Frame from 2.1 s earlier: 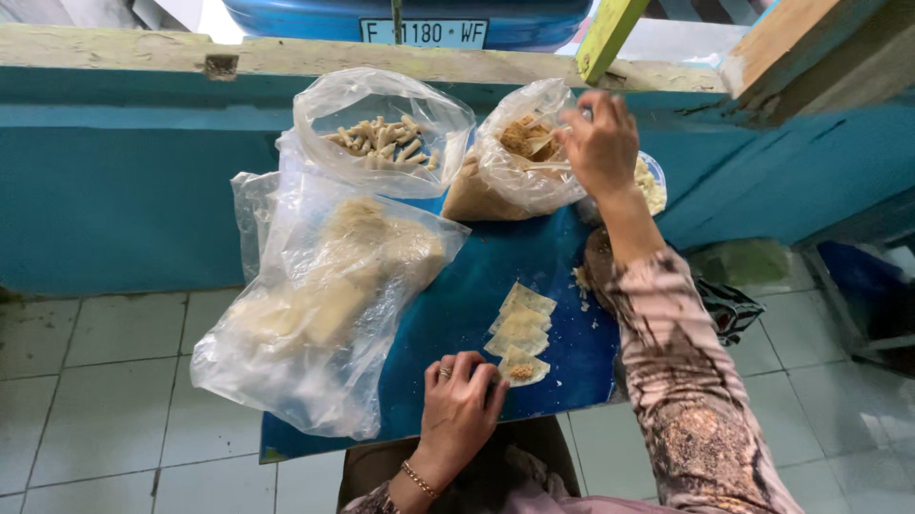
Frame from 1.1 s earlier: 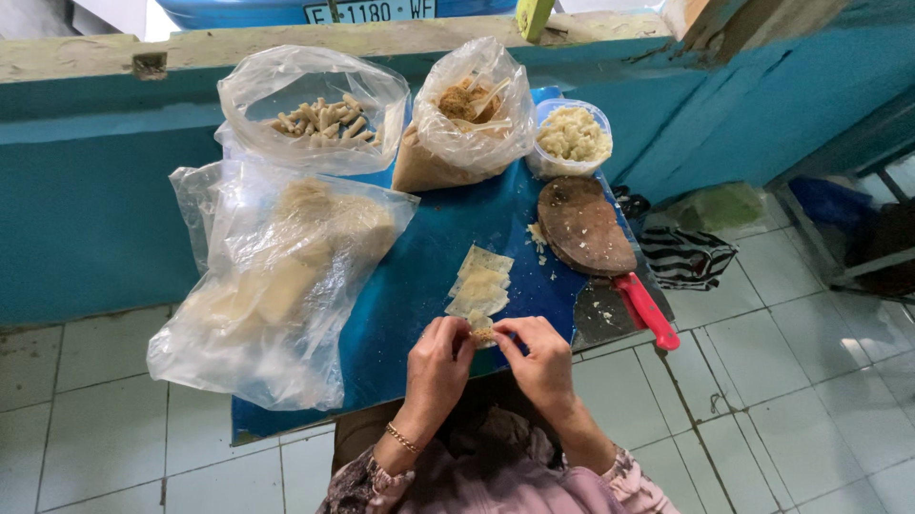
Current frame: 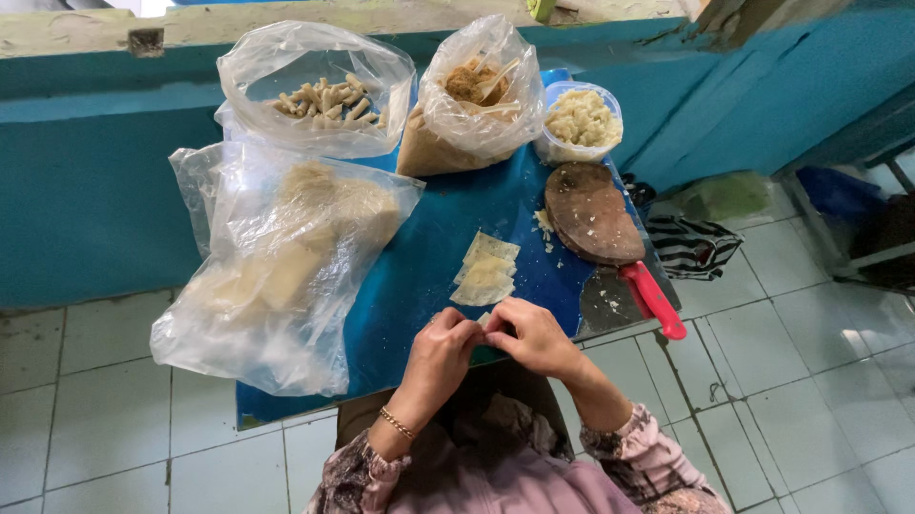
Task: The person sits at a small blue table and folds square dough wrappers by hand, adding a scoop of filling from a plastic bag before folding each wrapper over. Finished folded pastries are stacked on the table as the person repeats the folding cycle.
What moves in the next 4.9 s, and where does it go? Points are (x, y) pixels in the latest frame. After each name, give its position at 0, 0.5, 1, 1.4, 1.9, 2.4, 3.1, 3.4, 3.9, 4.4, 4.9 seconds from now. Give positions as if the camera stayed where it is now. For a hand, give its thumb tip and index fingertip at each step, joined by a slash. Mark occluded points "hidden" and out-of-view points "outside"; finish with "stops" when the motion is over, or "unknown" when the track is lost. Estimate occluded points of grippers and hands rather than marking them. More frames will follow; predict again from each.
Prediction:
pale dough wrapper: (483, 326) (489, 323) (490, 337) (487, 332) (480, 324) (476, 316) (472, 317) (465, 323) (433, 271) hidden hidden
small translucent plastic spoon: (496, 81) (496, 81) (496, 81) (496, 81) (496, 81) (496, 81) (496, 81) (496, 81) (496, 81) (482, 89) (472, 98)
left hand: (477, 336)/(475, 336) (479, 339)/(483, 333) (483, 342)/(479, 343) (479, 340)/(477, 340) (474, 328)/(474, 321) (473, 322)/(468, 320) (471, 323)/(469, 318) (469, 332)/(464, 318) (429, 302)/(428, 285) (443, 321)/(437, 304) (445, 320)/(441, 318)
right hand: (489, 338)/(494, 331) (496, 343)/(491, 327) (497, 343)/(504, 335) (492, 344)/(494, 336) (487, 349)/(487, 326) (487, 325)/(482, 316) (484, 330)/(480, 310) (476, 326)/(471, 311) (445, 277)/(442, 271) (464, 60)/(475, 63) (475, 86)/(472, 86)

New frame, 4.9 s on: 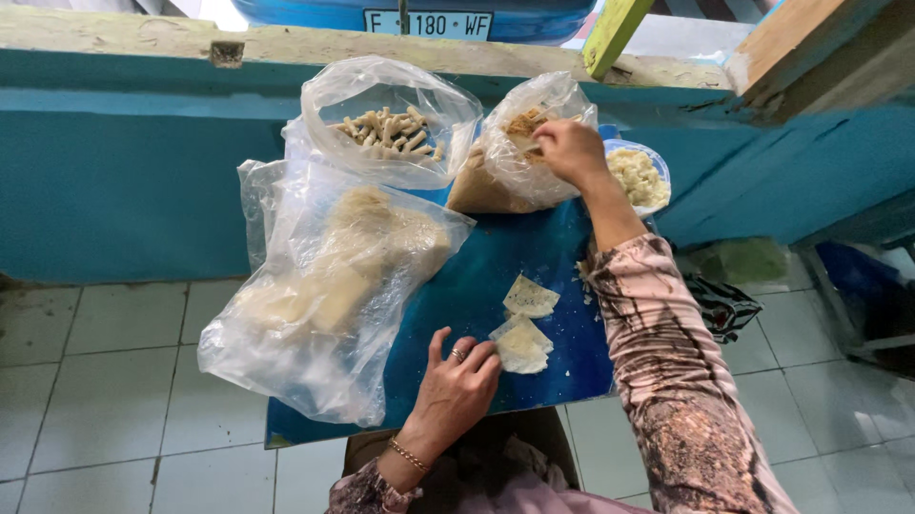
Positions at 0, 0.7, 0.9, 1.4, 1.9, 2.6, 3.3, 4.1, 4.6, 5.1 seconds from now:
pale dough wrapper: (520, 350) (529, 359) (531, 361) (541, 363) (535, 364) (535, 361) (535, 366) (541, 367) (537, 369) (538, 391)
pale dough wrapper: (520, 337) (532, 345) (532, 345) (532, 345) (532, 345) (532, 345) (532, 345) (532, 345) (546, 351) (540, 349)
small translucent plastic spoon: (530, 146) (547, 305) (548, 351) (555, 364) (581, 189) (558, 162) stops
left hand: (495, 367)/(492, 364) (505, 381)/(511, 374) (511, 385)/(515, 378) (517, 383)/(526, 366) (511, 378)/(495, 370) (507, 369)/(498, 366) (514, 371)/(506, 366) (526, 390)/(534, 380) (508, 359)/(520, 353) (513, 360)/(518, 357)
right hand: (541, 138)/(536, 137) (576, 304)/(574, 298) (575, 356)/(574, 350) (588, 373)/(585, 363) (607, 188)/(606, 192) (557, 369)/(569, 360) (557, 372)/(563, 367) (549, 396)/(554, 374) (550, 401)/(543, 380) (553, 420)/(544, 405)

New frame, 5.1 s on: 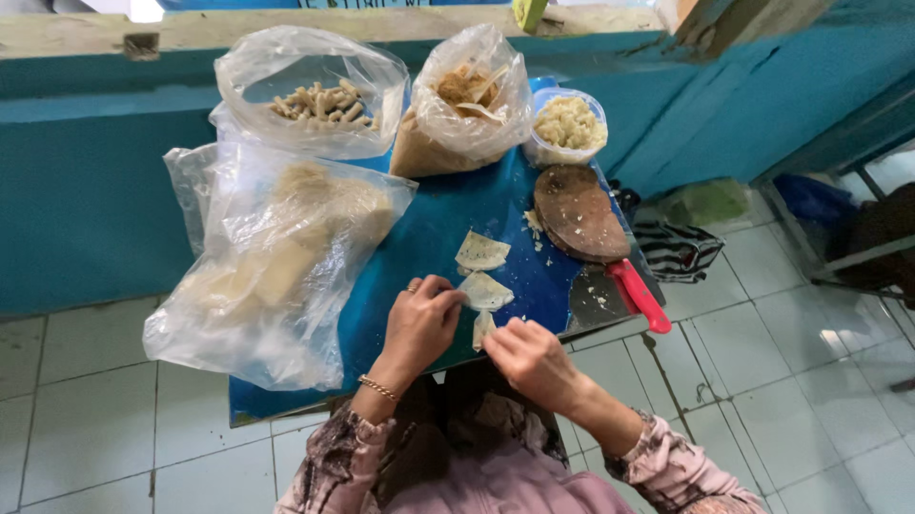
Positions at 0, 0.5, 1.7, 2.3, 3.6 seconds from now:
left hand: (457, 305)/(461, 302) (481, 337)/(477, 333) (474, 326)/(471, 326) (472, 346)/(483, 338) (482, 332)/(476, 331)
right hand: (500, 355)/(490, 342) (490, 334)/(493, 327) (494, 326)/(500, 319) (526, 288)/(511, 281) (493, 342)/(491, 330)

